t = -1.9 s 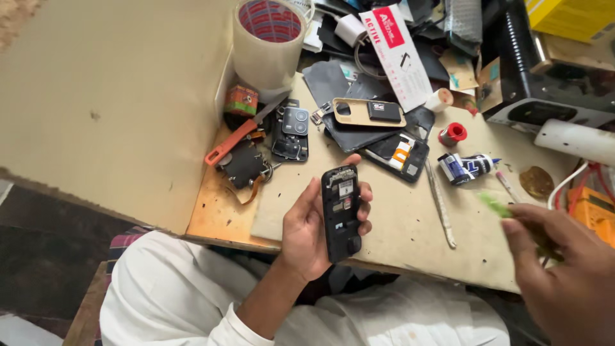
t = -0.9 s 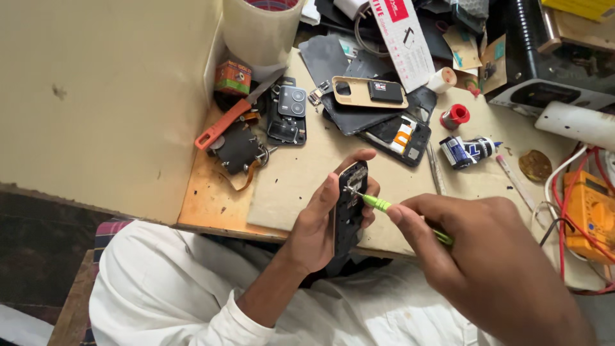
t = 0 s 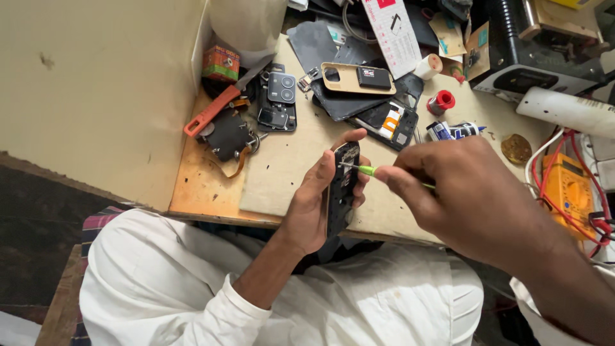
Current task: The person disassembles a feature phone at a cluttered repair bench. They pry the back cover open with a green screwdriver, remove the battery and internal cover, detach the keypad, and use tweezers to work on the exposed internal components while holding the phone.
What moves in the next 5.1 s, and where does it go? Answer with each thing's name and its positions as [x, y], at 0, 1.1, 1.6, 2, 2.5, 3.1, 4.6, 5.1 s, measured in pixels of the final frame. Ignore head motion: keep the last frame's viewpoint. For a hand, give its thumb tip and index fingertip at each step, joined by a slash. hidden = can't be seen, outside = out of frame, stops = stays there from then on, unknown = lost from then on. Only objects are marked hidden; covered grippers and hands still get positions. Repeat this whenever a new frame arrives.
black feature phone: [342, 189] [343, 187] [341, 187] [342, 186] [341, 186] [339, 184] [330, 175] [336, 193]
green screwdriver: [389, 177] [403, 163] [396, 173] [398, 167] [412, 152] [411, 154] [453, 186] [420, 186]
left hand: [320, 154]/[359, 134] [316, 150]/[357, 126] [314, 148]/[351, 123] [315, 148]/[352, 123] [313, 145]/[351, 121] [311, 145]/[347, 122] [304, 127]/[358, 128] [305, 152]/[361, 147]
right hand: [377, 176]/[400, 184] [391, 166]/[393, 143] [381, 180]/[404, 176] [398, 146]/[397, 123] [408, 163]/[416, 122] [408, 157]/[414, 130] [455, 185]/[476, 176] [417, 182]/[437, 168]

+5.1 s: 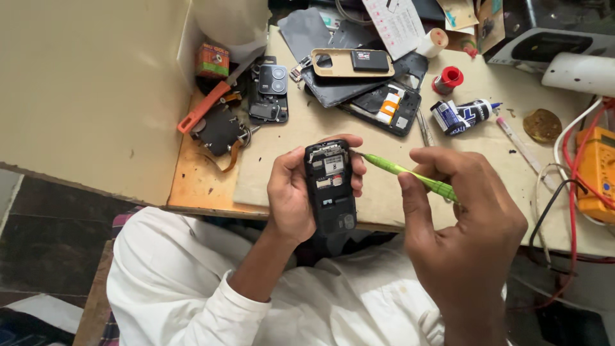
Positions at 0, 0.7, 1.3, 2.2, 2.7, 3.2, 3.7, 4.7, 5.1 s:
black feature phone: [332, 187] [352, 231] [348, 225] [326, 209] [329, 203] [332, 204] [331, 209] [326, 220] [328, 220]
green screwdriver: [406, 176] [444, 227] [441, 227] [409, 224] [410, 206] [412, 203] [402, 206] [392, 214] [401, 217]
left hand: [298, 148]/[356, 140] [318, 181]/[378, 176] [318, 195]/[375, 179] [307, 206]/[343, 170] [313, 202]/[347, 166] [311, 196]/[352, 167] [307, 195]/[351, 173] [288, 184]/[345, 174] [289, 177]/[346, 177]
right hand: [404, 172]/[422, 156] [435, 222]/[468, 191] [442, 216]/[460, 197] [406, 231]/[419, 225] [413, 220]/[426, 212] [412, 217]/[423, 181] [401, 210]/[410, 178] [395, 224]/[397, 199] [399, 217]/[408, 194]

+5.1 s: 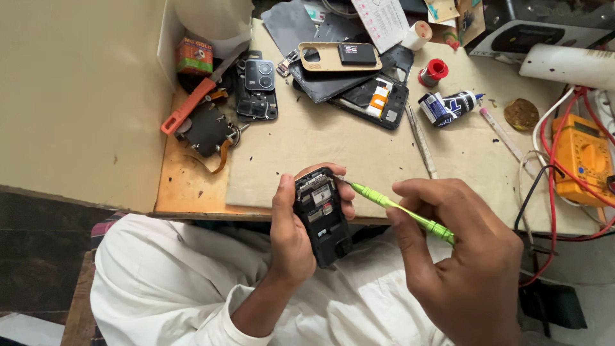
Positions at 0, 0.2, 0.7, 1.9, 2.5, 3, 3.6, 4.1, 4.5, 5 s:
black feature phone: [323, 216] [325, 215] [330, 200] [370, 148] [290, 187] [339, 190] [349, 202] [347, 202] [343, 202] [340, 197]
green screwdriver: [397, 209] [402, 206] [416, 205] [461, 202] [374, 195] [406, 160] [432, 178] [442, 238] [444, 253] [408, 221]
left hand: [281, 174]/[338, 172] [291, 171]/[337, 171] [352, 171]/[349, 158] [406, 129]/[399, 121] [270, 143]/[281, 132] [322, 207]/[324, 177] [328, 202]/[339, 188] [324, 198]/[336, 188] [324, 200]/[332, 187] [333, 204]/[334, 183]
right hand: [395, 209]/[404, 186] [401, 207]/[411, 187] [417, 207]/[426, 196] [463, 204]/[473, 194] [370, 206]/[364, 200] [380, 190]/[393, 173] [431, 188]/[437, 181] [454, 233]/[460, 232] [450, 240]/[451, 244] [414, 219]/[421, 218]

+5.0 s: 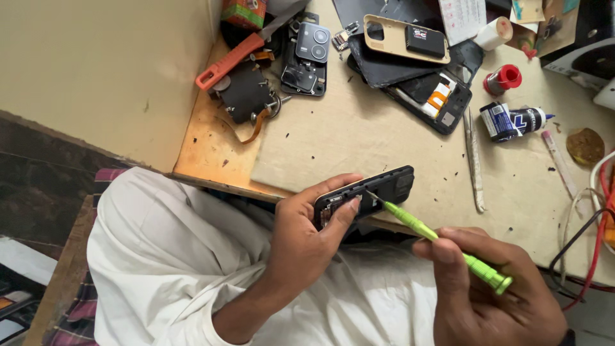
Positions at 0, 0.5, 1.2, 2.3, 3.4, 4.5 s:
black feature phone: [365, 197] [364, 195] [372, 204] [369, 201] [367, 200] [358, 151]
green screwdriver: [437, 240] [431, 240] [432, 257] [426, 247] [429, 243] [451, 222]
left hand: [356, 204]/[361, 180] [357, 204]/[362, 177] [365, 215]/[368, 180] [362, 214]/[362, 180] [359, 209]/[359, 176] [357, 165]/[356, 137]
right hand: [446, 240]/[452, 239] [433, 244]/[440, 238] [428, 259]/[433, 255] [445, 245]/[451, 225] [443, 240]/[459, 221] [456, 231]/[482, 216]

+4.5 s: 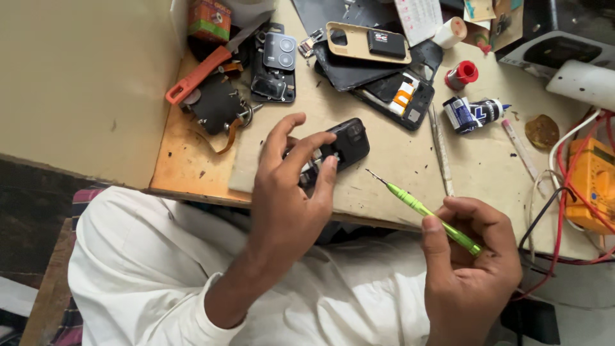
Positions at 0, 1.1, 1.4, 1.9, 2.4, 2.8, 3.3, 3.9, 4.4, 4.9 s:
black feature phone: [329, 152] [314, 150] stops
green screwdriver: [425, 212] [486, 239] [442, 223] [380, 175] [365, 156] [357, 156] [348, 156] [338, 157] [343, 155] [351, 152]
left hand: [331, 165]/[328, 139] [385, 157]/[380, 148] [292, 188]/[304, 128] [299, 181]/[306, 128] stops
right hand: [429, 220]/[452, 204] [486, 242]/[509, 237] [445, 221]/[470, 208] [376, 167]/[392, 144] [343, 148]/[360, 135] [331, 163]/[374, 173] [337, 166]/[358, 158] [333, 154]/[360, 141] [351, 147]/[361, 138] [337, 165]/[365, 131]

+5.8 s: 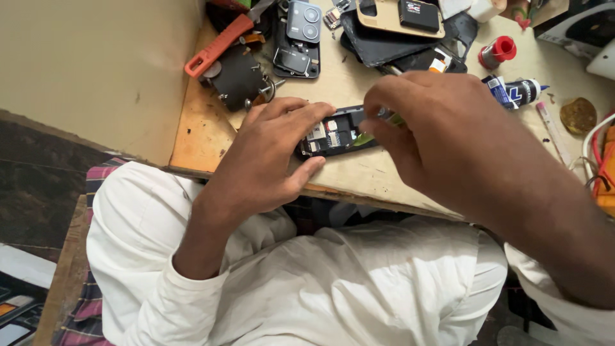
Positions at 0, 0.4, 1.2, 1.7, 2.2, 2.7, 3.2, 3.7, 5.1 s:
black feature phone: [342, 131] [342, 131] [342, 131] [342, 131] [349, 131] [350, 141] stops
green screwdriver: [384, 126] [396, 131] [560, 219] [524, 258] [474, 148] [463, 124] [448, 121] [403, 114] [428, 107]
left hand: [323, 164]/[331, 108] [319, 164]/[329, 109] [383, 214]/[379, 207] [322, 250]/[332, 233] [359, 160]/[358, 104] [355, 170]/[361, 112] [357, 173]/[363, 123] [360, 173]/[362, 98] [362, 175]/[362, 107]
right hand: [371, 125]/[376, 112] [398, 138]/[386, 117] [557, 224]/[582, 217] [528, 265]/[546, 264] [469, 153]/[491, 127] [457, 122]/[478, 102] [435, 125]/[443, 99] [417, 114]/[454, 121] [422, 112]/[439, 96]

